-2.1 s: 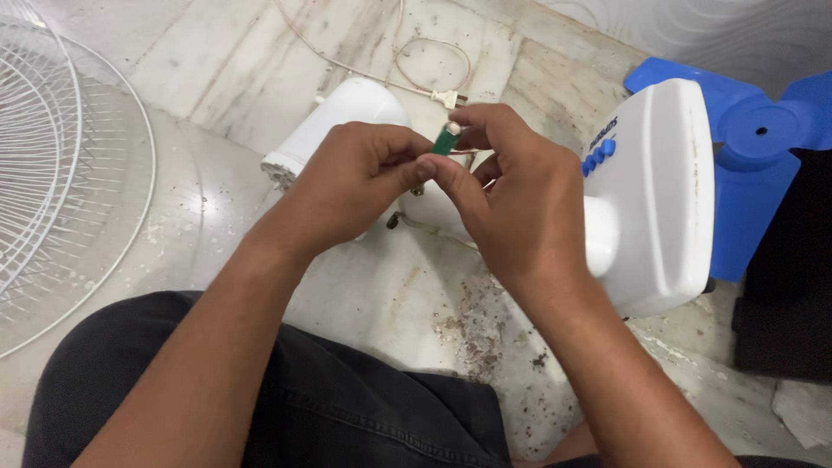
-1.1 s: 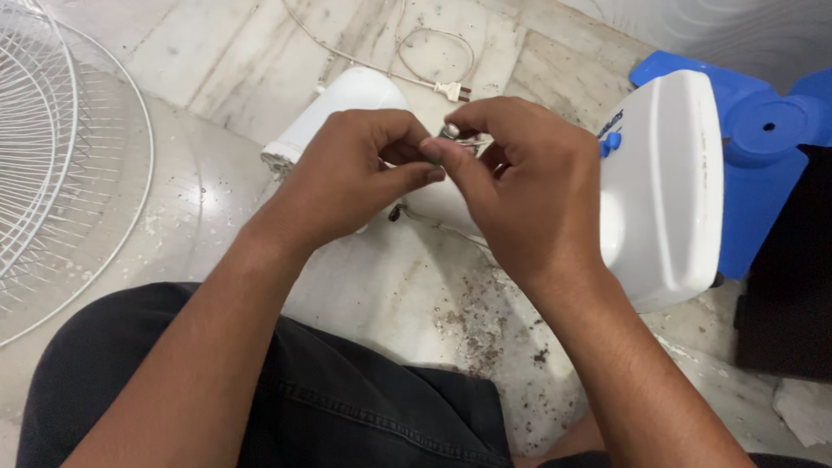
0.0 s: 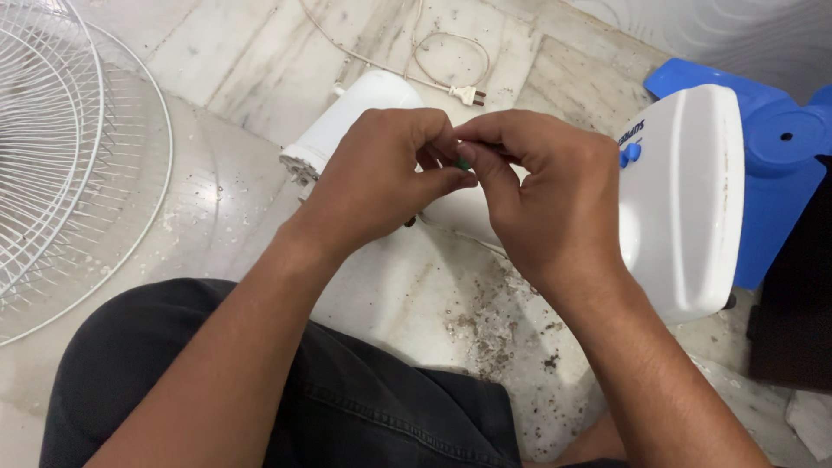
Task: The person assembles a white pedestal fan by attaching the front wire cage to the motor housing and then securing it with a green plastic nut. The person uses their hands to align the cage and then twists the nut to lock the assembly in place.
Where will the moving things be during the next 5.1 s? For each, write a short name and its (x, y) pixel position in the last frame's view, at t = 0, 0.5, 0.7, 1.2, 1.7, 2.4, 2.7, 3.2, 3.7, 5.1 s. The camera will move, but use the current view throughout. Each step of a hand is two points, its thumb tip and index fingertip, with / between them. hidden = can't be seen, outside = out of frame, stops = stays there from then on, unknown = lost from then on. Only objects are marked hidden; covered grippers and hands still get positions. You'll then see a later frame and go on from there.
green-handled screwdriver: (464, 161) (486, 142) (481, 164) (476, 153) (479, 151) (463, 151) (475, 144) (479, 150) (496, 147) (471, 140)
left hand: (466, 175)/(456, 163) (459, 169)/(475, 158) (463, 182)/(462, 168) (460, 178)/(471, 163) (463, 176)/(472, 160) (465, 170)/(472, 152) (469, 169)/(455, 167) (459, 171)/(473, 155) (472, 174)/(482, 168) (472, 173)/(452, 178)
right hand: (468, 143)/(464, 132) (465, 145)/(473, 109) (461, 152)/(488, 135) (467, 149)/(488, 125) (469, 149)/(491, 127) (458, 153)/(438, 115) (463, 149)/(477, 127) (478, 153)/(480, 121) (482, 149)/(497, 133) (460, 147)/(475, 119)

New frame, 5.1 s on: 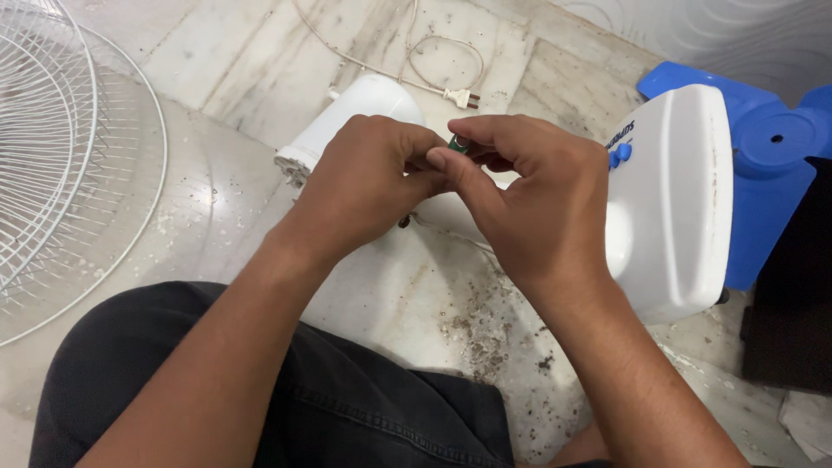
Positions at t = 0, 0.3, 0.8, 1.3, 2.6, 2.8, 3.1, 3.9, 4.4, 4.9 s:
left hand: (458, 178)/(439, 183) (453, 186)/(453, 169) (447, 176)/(457, 166) (455, 178)/(446, 173) (454, 180)/(467, 173) (458, 178)/(475, 162) (454, 182)/(448, 174) (456, 183)/(467, 162) (463, 180)/(454, 170) (451, 178)/(463, 158)
right hand: (444, 152)/(458, 125) (462, 148)/(462, 120) (466, 150)/(445, 125) (449, 153)/(467, 124) (458, 158)/(466, 138) (461, 158)/(458, 134) (438, 161)/(461, 140) (449, 159)/(444, 136) (452, 160)/(461, 138) (462, 156)/(461, 130)

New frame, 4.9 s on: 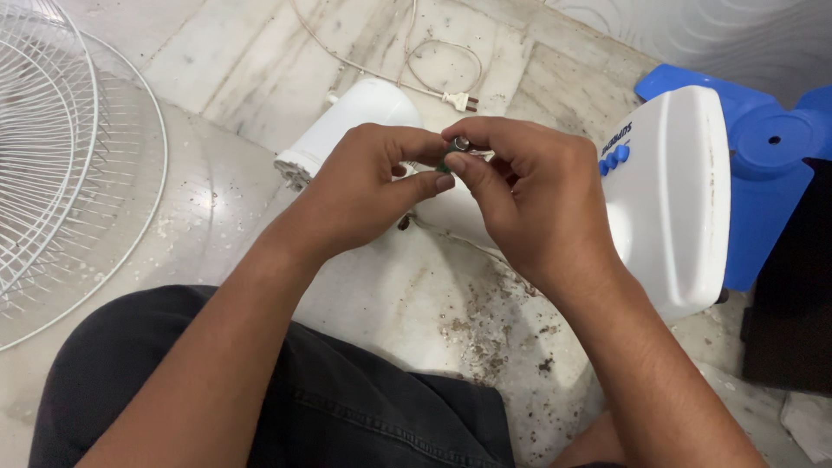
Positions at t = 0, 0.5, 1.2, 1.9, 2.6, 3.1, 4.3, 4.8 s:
right hand: (457, 161)/(456, 136) (448, 159)/(458, 138) (447, 158)/(437, 133) (454, 163)/(464, 141) (440, 158)/(468, 135) (455, 160)/(456, 142) (451, 152)/(451, 133) (457, 151)/(474, 140)

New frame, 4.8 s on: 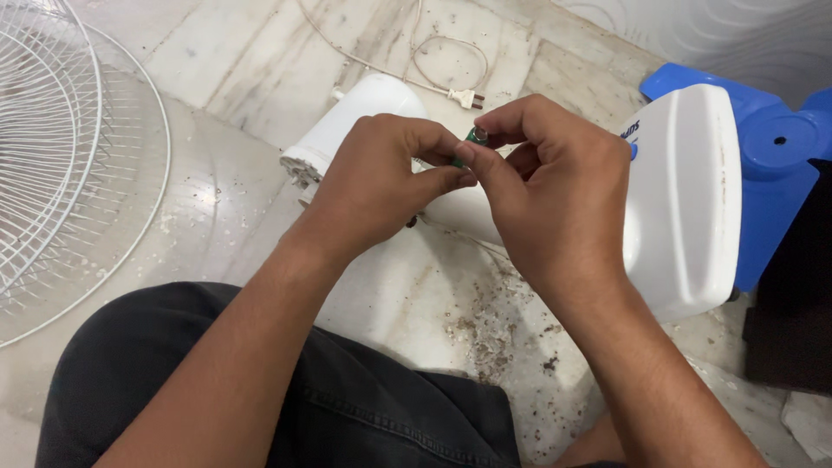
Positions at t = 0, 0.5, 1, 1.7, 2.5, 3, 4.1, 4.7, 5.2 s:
green-handled screwdriver: (469, 144) (459, 154) (467, 146) (461, 160) (466, 147) (463, 149) (479, 157) (462, 155) (453, 148)
left hand: (471, 175)/(473, 156) (452, 172)/(459, 158) (463, 169)/(471, 156) (475, 180)/(449, 167) (453, 177)/(464, 164) (465, 174)/(445, 172) (462, 182)/(460, 177) (467, 184)/(465, 155) (454, 180)/(446, 174)
right hand: (468, 146)/(485, 134) (473, 157)/(466, 129) (452, 159)/(471, 129) (463, 162)/(458, 140) (466, 152)/(476, 132) (457, 171)/(467, 124) (448, 161)/(473, 111) (461, 160)/(436, 125) (439, 162)/(456, 122)

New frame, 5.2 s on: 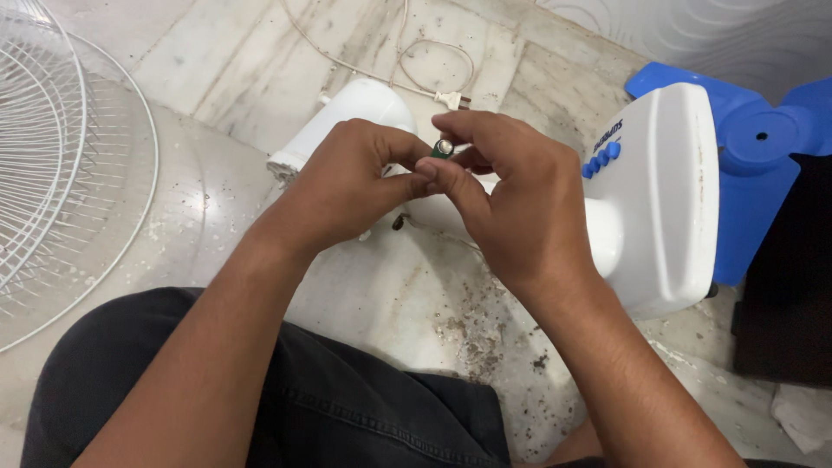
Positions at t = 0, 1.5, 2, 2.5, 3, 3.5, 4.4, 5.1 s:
green-handled screwdriver: (442, 151) (453, 153) (433, 150) (443, 158) (444, 146) (460, 151) (455, 158) (458, 148)
left hand: (444, 182)/(437, 176) (446, 184)/(448, 168) (440, 176)/(418, 173) (439, 183)/(452, 173) (456, 172)/(432, 170) (439, 178)/(452, 167) (450, 183)/(444, 166) (454, 178)/(457, 164)
right hand: (427, 164)/(443, 125) (456, 152)/(461, 129) (428, 163)/(439, 124) (445, 148)/(454, 132) (443, 160)/(454, 121) (456, 150)/(468, 135) (446, 166)/(449, 147) (447, 159)/(452, 132)

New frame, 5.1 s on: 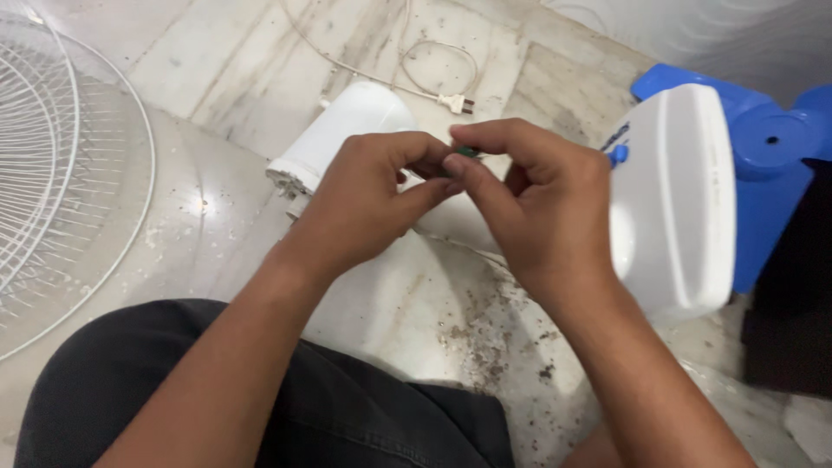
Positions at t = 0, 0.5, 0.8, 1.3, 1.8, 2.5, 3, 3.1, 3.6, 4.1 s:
green-handled screwdriver: (464, 152) (452, 167) (460, 161) (461, 161) (458, 166) (450, 163) (452, 158) (445, 163) (444, 163) (452, 163)
left hand: (459, 184)/(462, 168) (456, 192)/(456, 182) (451, 189)/(460, 173) (453, 183)/(456, 175) (468, 192)/(445, 180) (446, 185)/(454, 171) (447, 191)/(439, 182) (449, 189)/(434, 182) (446, 194)/(455, 186) (449, 190)/(445, 177)
right hand: (452, 164)/(458, 136) (445, 171)/(453, 149) (454, 168)/(462, 141) (446, 169)/(452, 148) (443, 176)/(456, 154) (442, 186)/(443, 136) (443, 168)/(448, 142) (448, 171)/(444, 146) (449, 164)/(440, 135) (452, 156)/(454, 136)

